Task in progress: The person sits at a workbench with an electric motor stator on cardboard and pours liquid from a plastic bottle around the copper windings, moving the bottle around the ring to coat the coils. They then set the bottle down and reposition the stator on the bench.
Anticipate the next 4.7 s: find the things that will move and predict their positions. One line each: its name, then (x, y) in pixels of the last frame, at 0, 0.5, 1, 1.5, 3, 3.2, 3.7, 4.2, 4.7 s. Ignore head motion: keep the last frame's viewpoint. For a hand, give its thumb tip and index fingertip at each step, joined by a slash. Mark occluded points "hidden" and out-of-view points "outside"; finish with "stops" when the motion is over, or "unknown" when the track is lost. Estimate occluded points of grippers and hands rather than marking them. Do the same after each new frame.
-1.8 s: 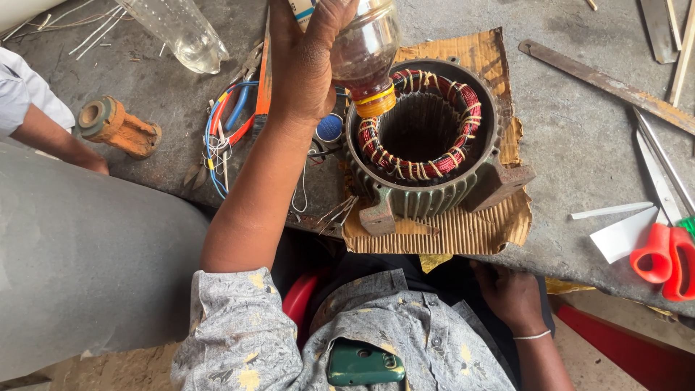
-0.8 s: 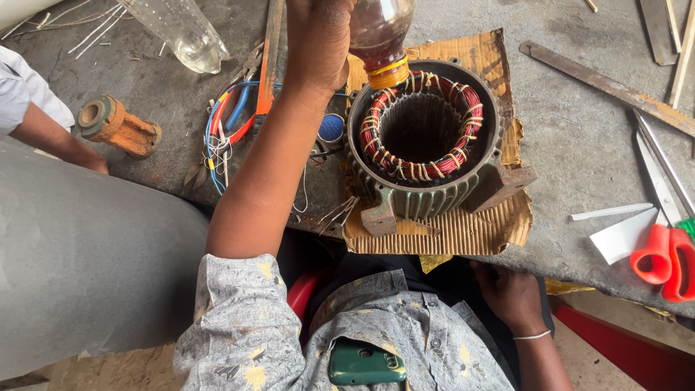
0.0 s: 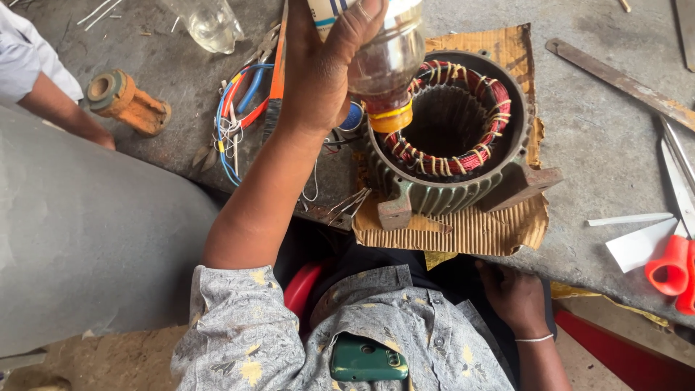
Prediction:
plastic bottle with yellow cap: (380, 52) (380, 64) (396, 38) (402, 31) (408, 34) (408, 36) (408, 38) (410, 39) (410, 33)
left hand: (361, 13)/outside (356, 30)/outside outside outside/(371, 2) outside outside/(382, 2) outside/(384, 3) outside/(386, 2) outside/(387, 13)

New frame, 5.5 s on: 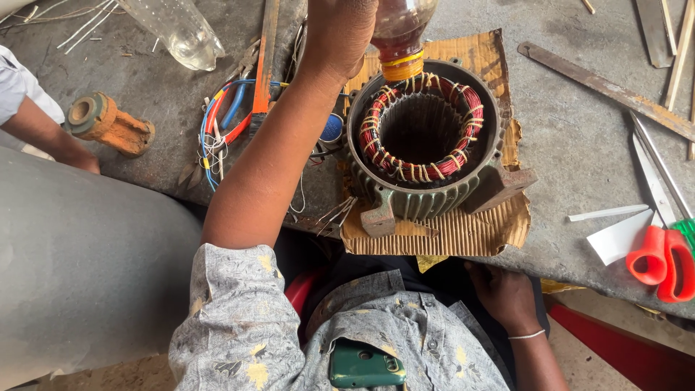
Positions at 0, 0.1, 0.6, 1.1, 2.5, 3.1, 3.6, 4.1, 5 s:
plastic bottle with yellow cap: (401, 24) (403, 24) (406, 27) (420, 22) (483, 36) (506, 55) (508, 71) (496, 88) (460, 108)
left hand: outside/(377, 3) outside outside/(386, 7) outside/(399, 2) outside (509, 15)/(515, 10) (514, 39)/(523, 18) (497, 62)/(513, 17) (460, 82)/(471, 35)

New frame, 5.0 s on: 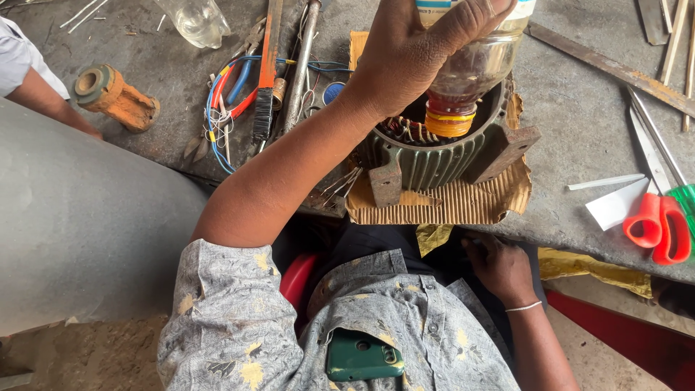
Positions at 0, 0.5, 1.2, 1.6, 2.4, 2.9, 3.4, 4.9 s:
plastic bottle with yellow cap: (469, 56) (451, 58) (431, 56) (420, 51) (400, 38) (397, 28) (402, 22) (465, 20)
left hand: (471, 26)/outside (444, 27)/outside (416, 24)/outside (398, 21)/outside outside/(385, 3) outside/(374, 7) outside outside

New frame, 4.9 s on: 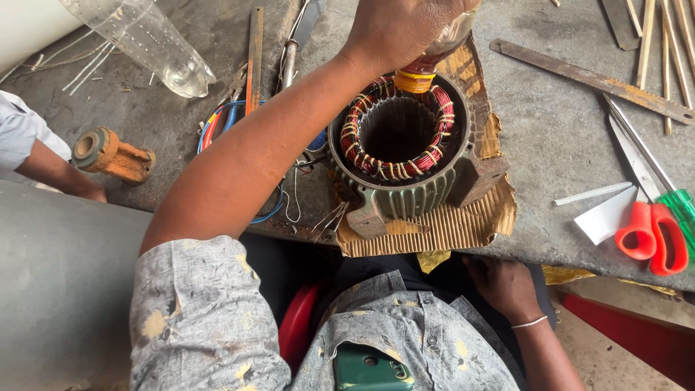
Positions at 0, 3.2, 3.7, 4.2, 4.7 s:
plastic bottle with yellow cap: (438, 46) (208, 72) (208, 72) (208, 72) hidden
left hand: (462, 7)/(454, 6) (351, 270)/(356, 270) (295, 351)/(275, 320) stops
right hand: (468, 263)/(475, 255) (569, 255)/(585, 248) unknown

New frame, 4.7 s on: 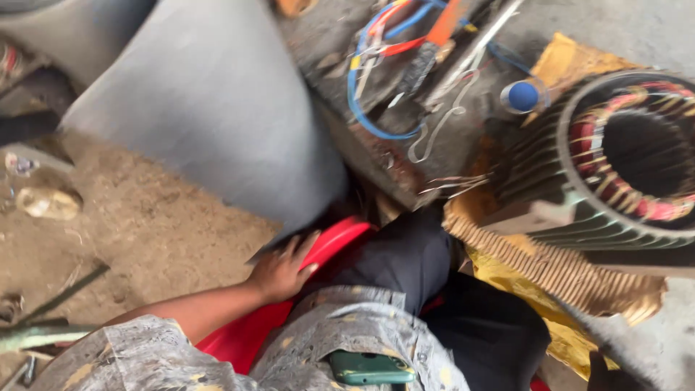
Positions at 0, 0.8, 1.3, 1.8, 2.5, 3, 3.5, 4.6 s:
looped blue wire: (353, 85) (353, 85) (353, 85) (353, 85) (353, 85) (353, 85) (352, 103) (303, 59)
orange-handled wire brush: (443, 27) (443, 27) (443, 27) (443, 27) (438, 4) (423, 8) (345, 24) outside
long steel rod: (472, 56) (472, 56) (472, 56) (472, 56) (493, 7) outside outside outside
red-handled pliers: (378, 38) (378, 38) (378, 38) (378, 38) (378, 38) (378, 38) hidden outside
left hand: (313, 268)/(313, 232) (328, 255)/(340, 242) (457, 235)/(436, 125) (433, 216)/(462, 179) (458, 49)/(462, 21) (453, 41)/(459, 9) (428, 5)/outside (452, 27)/outside

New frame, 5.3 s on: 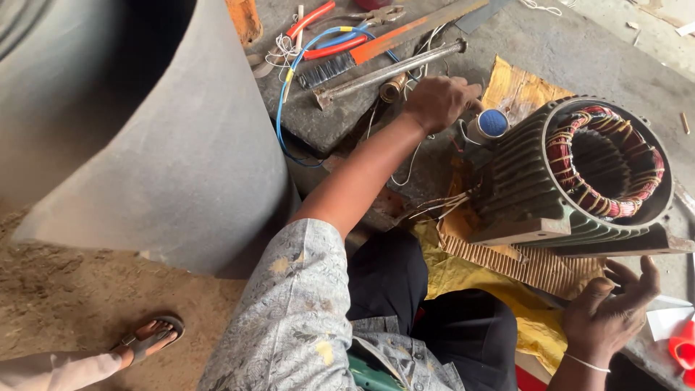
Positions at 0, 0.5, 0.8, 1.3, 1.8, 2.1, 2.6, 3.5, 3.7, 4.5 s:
looped blue wire: (283, 98) (283, 98) (283, 98) (288, 82) (290, 83) (271, 62) (273, 72) (268, 87) stops
left hand: (478, 92)/(475, 94) (484, 100)/(468, 94) (484, 106)/(470, 99) (431, 23)/outside (347, 11)/(333, 1) outside (309, 61)/(305, 59) (434, 253)/(418, 218) (456, 253)/(449, 221) (556, 226)/(524, 174)

